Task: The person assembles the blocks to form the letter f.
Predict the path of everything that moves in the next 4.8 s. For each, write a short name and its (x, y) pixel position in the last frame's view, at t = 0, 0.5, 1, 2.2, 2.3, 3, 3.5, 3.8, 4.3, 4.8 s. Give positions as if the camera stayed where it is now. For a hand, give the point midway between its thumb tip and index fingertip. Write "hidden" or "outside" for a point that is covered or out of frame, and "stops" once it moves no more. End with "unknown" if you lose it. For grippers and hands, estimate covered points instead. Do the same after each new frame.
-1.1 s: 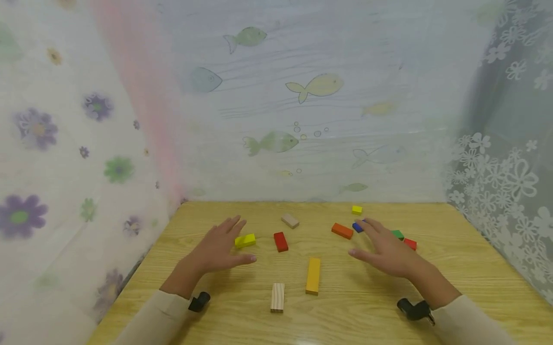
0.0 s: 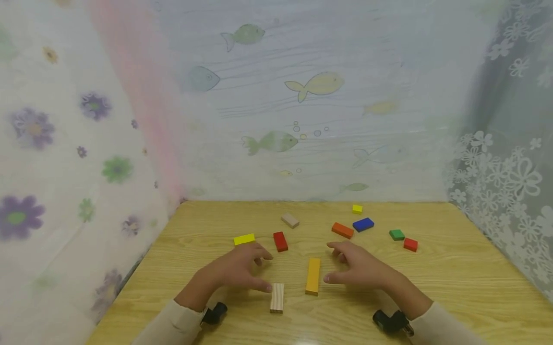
striped natural wood block: (277, 297) (277, 297) (277, 297) (291, 302) (294, 303) (302, 303) stops
left hand: (271, 272) (273, 292) (270, 298) (284, 304) (287, 305) (297, 305) (299, 307) stops
right hand: (324, 258) (316, 269) (314, 275) (312, 271) (311, 271) (309, 271) stops

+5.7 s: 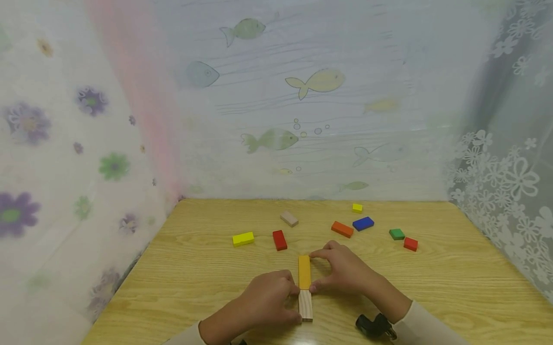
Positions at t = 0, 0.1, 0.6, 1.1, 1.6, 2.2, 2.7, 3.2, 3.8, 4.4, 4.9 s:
left hand: (299, 308) (299, 308) (298, 308) (299, 308) (299, 308) (299, 308) (296, 293) (290, 266) (283, 235) (277, 239) (275, 244)

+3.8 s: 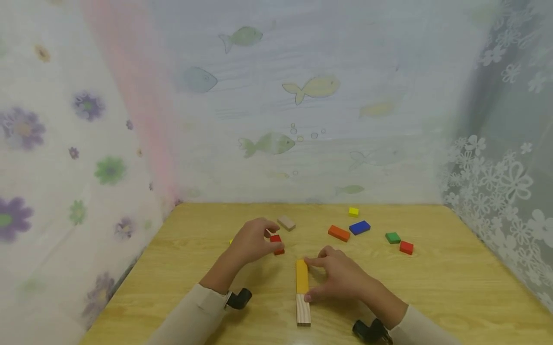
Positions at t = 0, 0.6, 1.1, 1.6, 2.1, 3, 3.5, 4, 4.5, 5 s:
dark red rectangular block: (276, 242) (276, 242) (277, 245) (277, 245) (278, 245) (288, 245) (293, 251) stops
left hand: (280, 239) (274, 243) (273, 248) (274, 250) (273, 249) (284, 247) (290, 254) (291, 254) (291, 249) (291, 249)

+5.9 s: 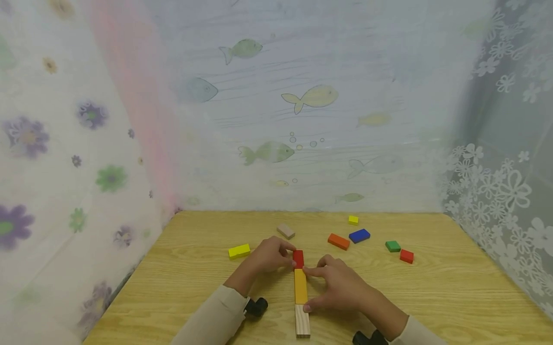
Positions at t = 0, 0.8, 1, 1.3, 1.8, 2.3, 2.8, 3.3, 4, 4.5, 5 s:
right hand: (299, 288) (299, 288) (299, 288) (299, 288) (299, 288) (299, 288) (300, 289) (299, 285) (313, 250) (326, 236) (334, 237)

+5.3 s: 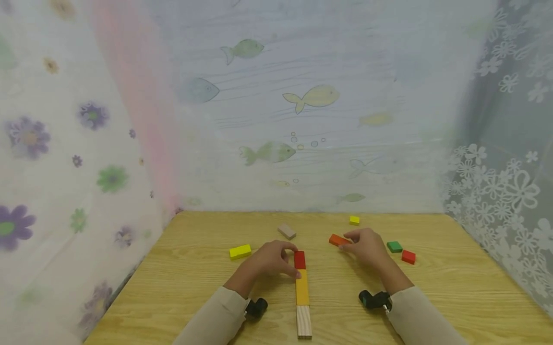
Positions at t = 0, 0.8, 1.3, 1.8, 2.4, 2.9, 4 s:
orange rectangular block: (340, 241) (340, 241) (338, 242) (337, 244) (335, 244) (331, 246) (324, 252)
right hand: (338, 241) (341, 244) (341, 245) (339, 245) (338, 246) (334, 247) (327, 253)

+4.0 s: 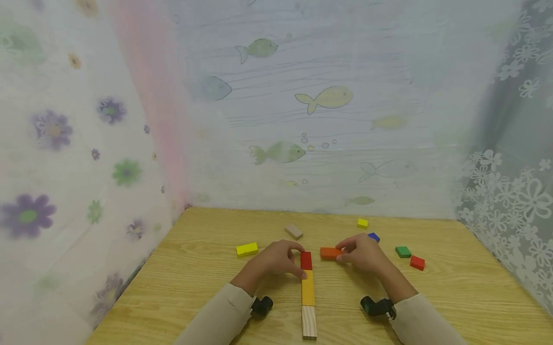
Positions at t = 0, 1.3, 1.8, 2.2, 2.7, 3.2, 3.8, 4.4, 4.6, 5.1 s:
right hand: (334, 254) (327, 257) stops

